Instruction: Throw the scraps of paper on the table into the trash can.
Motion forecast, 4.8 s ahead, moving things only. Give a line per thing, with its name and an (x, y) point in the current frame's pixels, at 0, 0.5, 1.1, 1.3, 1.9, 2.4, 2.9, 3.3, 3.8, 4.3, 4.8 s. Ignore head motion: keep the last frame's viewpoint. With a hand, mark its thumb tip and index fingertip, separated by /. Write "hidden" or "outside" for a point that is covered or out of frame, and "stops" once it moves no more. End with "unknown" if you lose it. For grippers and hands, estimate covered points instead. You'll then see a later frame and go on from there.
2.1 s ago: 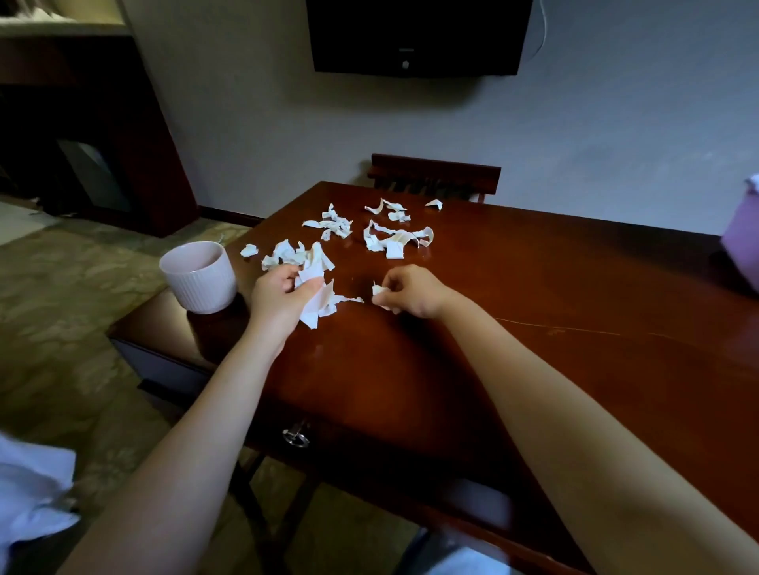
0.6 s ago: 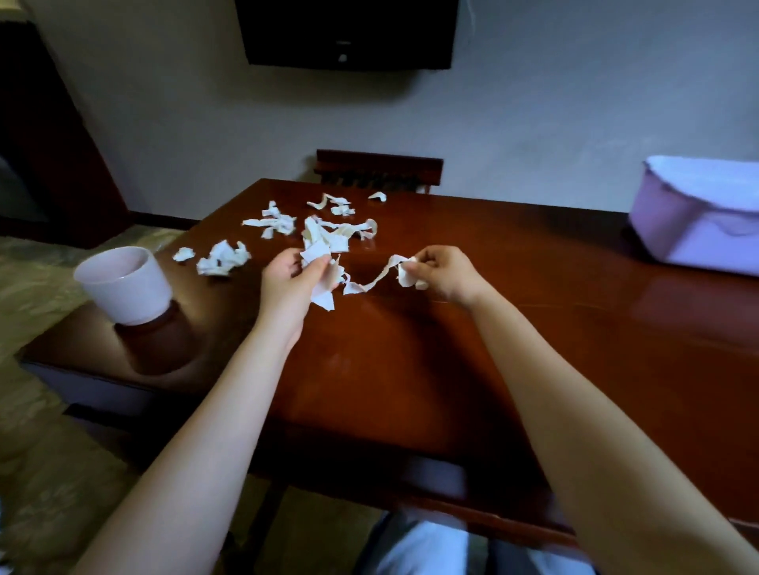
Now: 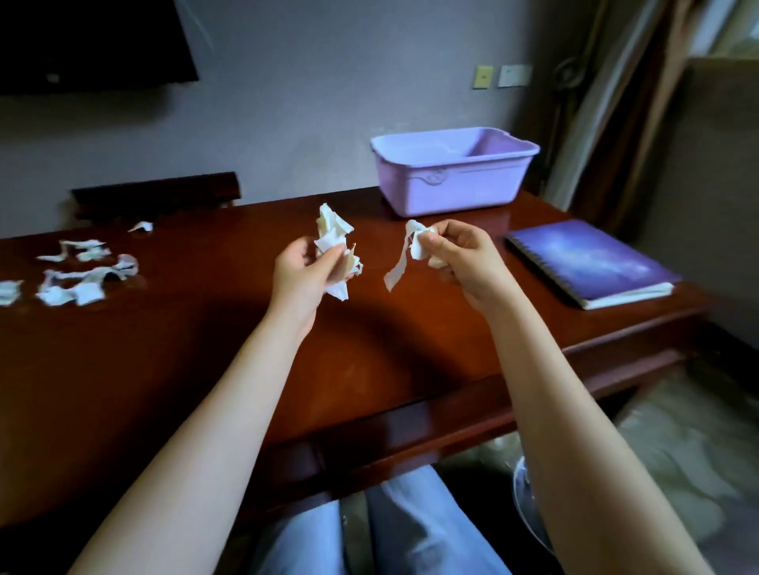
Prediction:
large bunch of white paper scraps: (337, 250) (576, 307) (623, 445) (598, 454) (570, 457) (592, 487) hidden hidden hidden hidden hidden
long twisted white paper scrap: (415, 242) (635, 323) (632, 454) (605, 480) hidden hidden hidden hidden hidden hidden hidden
left hand: (341, 246)/(339, 241) (587, 306)/(577, 300) (635, 442)/(616, 440) (600, 452)/(587, 449) (569, 460)/(562, 452) (596, 469)/(583, 479) (584, 455)/(580, 466) (603, 444)/(610, 449) (636, 383)/(647, 389) (491, 275)/(506, 282) (262, 257)/(276, 260)
right hand: (420, 232)/(425, 243) (644, 316)/(651, 330) (628, 452)/(639, 465) (600, 474)/(603, 492) (594, 491)/(582, 500) (607, 499)/(582, 502) (600, 490)/(597, 486) (620, 461)/(614, 456) (664, 376)/(665, 374) (545, 263)/(545, 265) (321, 246)/(312, 248)

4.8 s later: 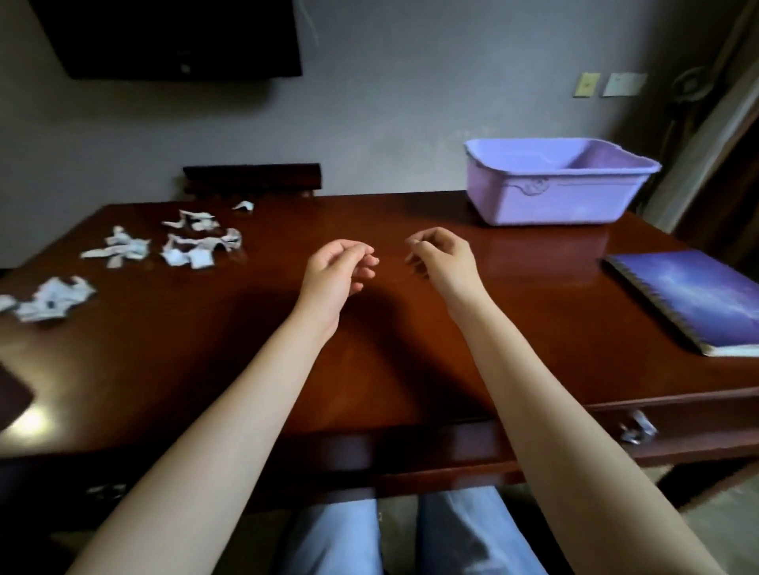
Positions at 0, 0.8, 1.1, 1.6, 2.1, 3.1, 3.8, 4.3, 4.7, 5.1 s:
crumpled cluster of white paper scraps: (53, 299) (53, 299) (53, 299) (53, 299) (78, 293) (251, 261) (538, 298) (745, 447) (729, 531) (660, 526)
broad folded white paper strip: (212, 248) (194, 243) (191, 245) (183, 256) (183, 248) (302, 232) (609, 275) outside (744, 512) (663, 553)
left hand: (360, 247)/(373, 252) (172, 291)/(154, 280) (175, 288)/(157, 277) (175, 290)/(159, 281) (105, 282)/(71, 279) (250, 239)/(247, 260) (539, 270)/(532, 289) outside/(745, 436) (743, 512)/(727, 518) (667, 511)/(660, 511)
right hand: (415, 244)/(407, 245) (200, 247)/(223, 224) (179, 263)/(201, 222) (193, 257)/(199, 259) (188, 253)/(198, 260) (297, 223)/(298, 235) (596, 261)/(602, 279) outside/(752, 420) (733, 501)/(735, 512) (651, 542)/(644, 548)

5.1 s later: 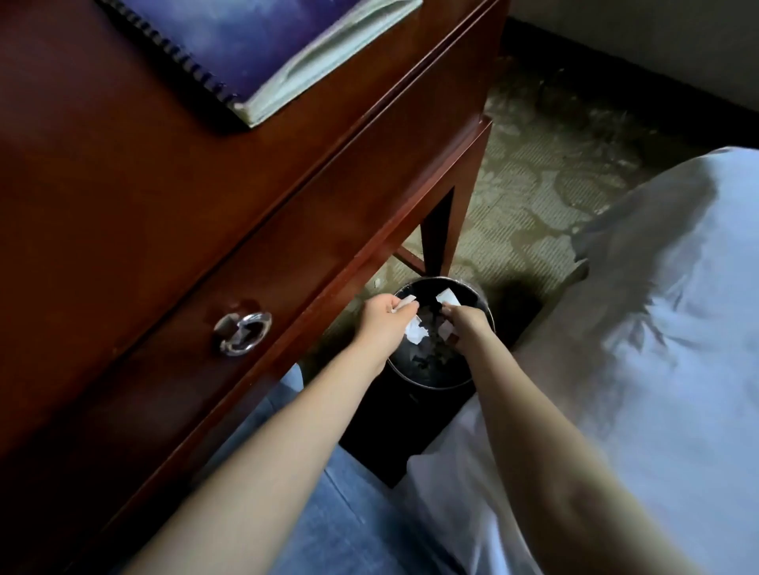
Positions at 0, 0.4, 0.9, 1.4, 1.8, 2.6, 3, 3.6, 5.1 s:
crumpled cluster of white paper scraps: (413, 324) (413, 322) (442, 319) hidden hidden hidden hidden hidden hidden
broad folded white paper strip: (448, 309) (436, 319) hidden hidden hidden hidden hidden hidden hidden
left hand: (415, 303)/(405, 313) (415, 305)/(404, 315) (439, 296)/(442, 304) (424, 300)/(430, 301) (422, 296)/(429, 299) unknown
right hand: (436, 311)/(434, 318) (454, 297)/(444, 311) (461, 309)/(447, 319) (452, 306)/(442, 309) (451, 284)/(446, 284) (96, 36)/(15, 34) outside unknown

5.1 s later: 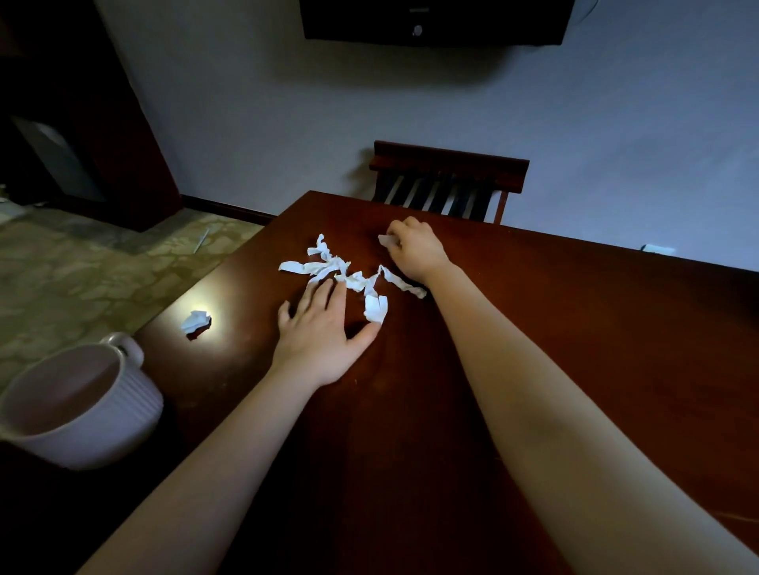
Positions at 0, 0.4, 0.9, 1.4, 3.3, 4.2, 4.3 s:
bent white paper strip with a wide end: (379, 290) (379, 296) (388, 293) (404, 292) (358, 321) (644, 429) (746, 479)
small bunch of curled white paper scraps: (390, 241) (390, 277) (397, 288) (415, 287) (357, 323) (670, 419) outside
tangle of narrow white paper scraps: (325, 266) (325, 266) (326, 265) (340, 267) hidden (473, 334) (531, 354)
left hand: (378, 316)/(343, 274) (331, 302)/(317, 265) (322, 291)/(311, 268) (376, 280)/(327, 220) (201, 334)/(206, 326) (515, 375)/(519, 389) (598, 410)/(602, 436)
right hand: (389, 240)/(388, 231) (398, 279)/(393, 277) (389, 292)/(392, 278) (407, 285)/(407, 275) (333, 318)/(347, 325) (609, 369)/(614, 399) (708, 403)/(715, 446)

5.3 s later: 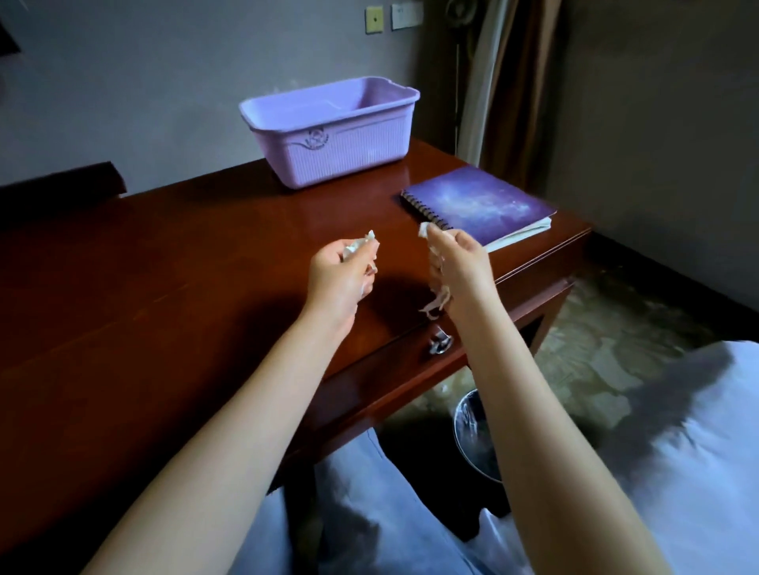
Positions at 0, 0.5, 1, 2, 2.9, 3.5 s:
bent white paper strip with a wide end: (438, 275) (359, 281) (346, 297) (532, 316) (511, 418) hidden
small bunch of curled white paper scraps: (427, 234) (355, 275) (344, 295) (530, 283) (508, 405) hidden
tangle of narrow white paper scraps: (361, 248) (278, 268) (283, 270) (462, 281) (494, 377) (498, 401)
left hand: (376, 242)/(373, 258) (288, 262)/(292, 271) (293, 264)/(296, 271) (475, 276)/(474, 288) (500, 380)/(502, 382) (501, 401)/(500, 401)
right hand: (429, 225)/(439, 244) (330, 286)/(338, 275) (320, 312)/(327, 309) (519, 272)/(533, 298) (510, 395)/(499, 408) (515, 426)/(510, 419)

